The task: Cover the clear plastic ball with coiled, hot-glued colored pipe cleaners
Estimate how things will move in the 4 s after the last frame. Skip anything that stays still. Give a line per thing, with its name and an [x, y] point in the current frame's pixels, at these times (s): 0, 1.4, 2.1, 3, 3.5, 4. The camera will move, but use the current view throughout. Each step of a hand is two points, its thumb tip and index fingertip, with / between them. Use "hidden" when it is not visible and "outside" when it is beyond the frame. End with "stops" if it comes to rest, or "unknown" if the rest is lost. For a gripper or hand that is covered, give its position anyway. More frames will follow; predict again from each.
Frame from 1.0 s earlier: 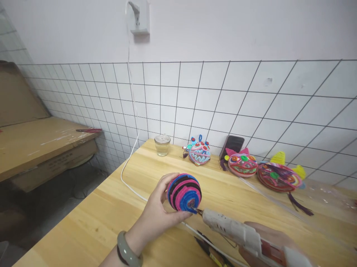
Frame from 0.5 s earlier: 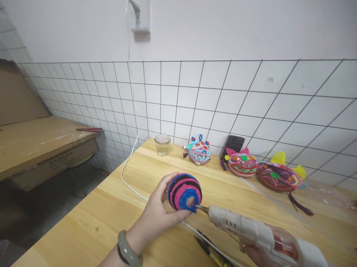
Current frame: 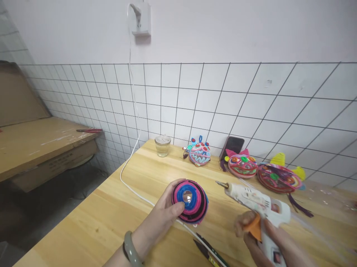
ball wrapped in pink, blue and black pipe cleaners: [190, 201] [192, 209] [186, 205] [187, 204] [183, 200] hidden
white hot glue gun with orange trigger: [261, 205] [233, 206] [237, 205] stops
left hand: [183, 204]/[186, 182] [190, 208]/[189, 189] [188, 199]/[183, 187] [186, 194]/[183, 184] [182, 190]/[179, 182] unknown
right hand: [255, 212]/[240, 219] [236, 211]/[242, 226] [268, 215]/[273, 221] unknown

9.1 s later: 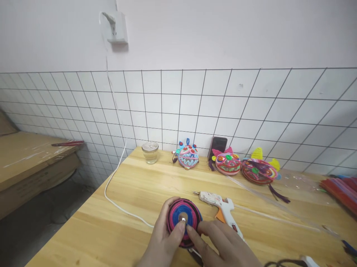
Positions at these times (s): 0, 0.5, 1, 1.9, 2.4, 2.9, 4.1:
left hand: [183, 216]/[181, 201] [176, 211]/[181, 200] [168, 207]/[176, 197] [188, 216]/[181, 199] [183, 214]/[177, 201] [178, 210]/[178, 196] [183, 229]/[178, 196]

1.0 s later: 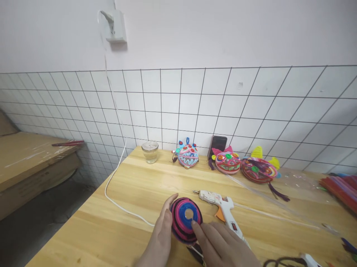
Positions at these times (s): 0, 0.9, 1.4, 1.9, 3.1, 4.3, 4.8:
ball wrapped in pink, blue and black pipe cleaners: [186, 219] [181, 215] [180, 218] [183, 214] [187, 220] [194, 230] [195, 232]
left hand: [168, 206]/[176, 196] [187, 215]/[181, 198] [183, 212]/[177, 200] [178, 208]/[178, 195] [183, 228]/[178, 195] [190, 239]/[187, 202] [188, 241]/[193, 205]

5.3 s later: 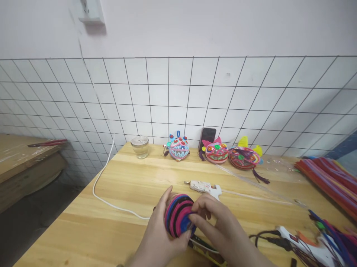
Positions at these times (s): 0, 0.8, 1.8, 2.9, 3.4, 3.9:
ball wrapped in pink, blue and black pipe cleaners: [180, 216] [181, 215] [175, 211] [178, 212] [177, 214] [175, 210]
left hand: [186, 224]/[171, 189] [187, 224]/[171, 188] [166, 199]/[181, 200] [178, 208]/[180, 199] [175, 206]/[177, 197] [171, 202]/[174, 195]
right hand: [191, 213]/[192, 218] [191, 216]/[191, 218] [199, 205]/[199, 199] [181, 233]/[178, 231] [199, 211]/[200, 219] [209, 200]/[211, 211]

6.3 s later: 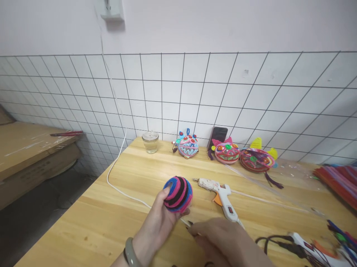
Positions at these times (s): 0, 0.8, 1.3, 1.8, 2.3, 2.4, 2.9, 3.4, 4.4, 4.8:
ball wrapped in pink, blue and black pipe cleaners: [178, 194] [194, 211] [193, 208] [191, 206] [189, 204] [190, 204] [187, 198] [179, 190] [163, 181] [168, 183]
left hand: [171, 186]/[181, 187] [189, 210]/[186, 184] [191, 210]/[188, 186] [193, 210]/[186, 187] [193, 207]/[188, 188] [193, 207]/[188, 189] [189, 203]/[182, 182] [181, 193]/[170, 176] [160, 176]/[155, 168] [165, 180]/[156, 168]
right hand: [202, 232]/[188, 227] [197, 227]/[196, 193] [194, 221]/[196, 190] [194, 219]/[197, 190] [194, 218]/[191, 200] [194, 218]/[191, 200] [218, 201]/[214, 205] [227, 192]/[227, 197] [205, 209]/[216, 231] [202, 214]/[213, 237]

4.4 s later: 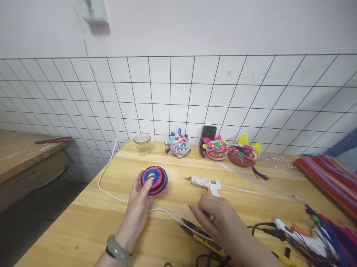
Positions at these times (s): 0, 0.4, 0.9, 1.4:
ball wrapped in pink, blue and black pipe cleaners: [155, 182] [159, 184] [166, 188] [167, 190]
left hand: [151, 177]/[147, 170] [156, 181]/[147, 169] [164, 187]/[156, 171] [168, 188]/[157, 172]
right hand: [194, 205]/[205, 225] [191, 210]/[202, 231] [192, 208]/[183, 207] [186, 218]/[188, 228]

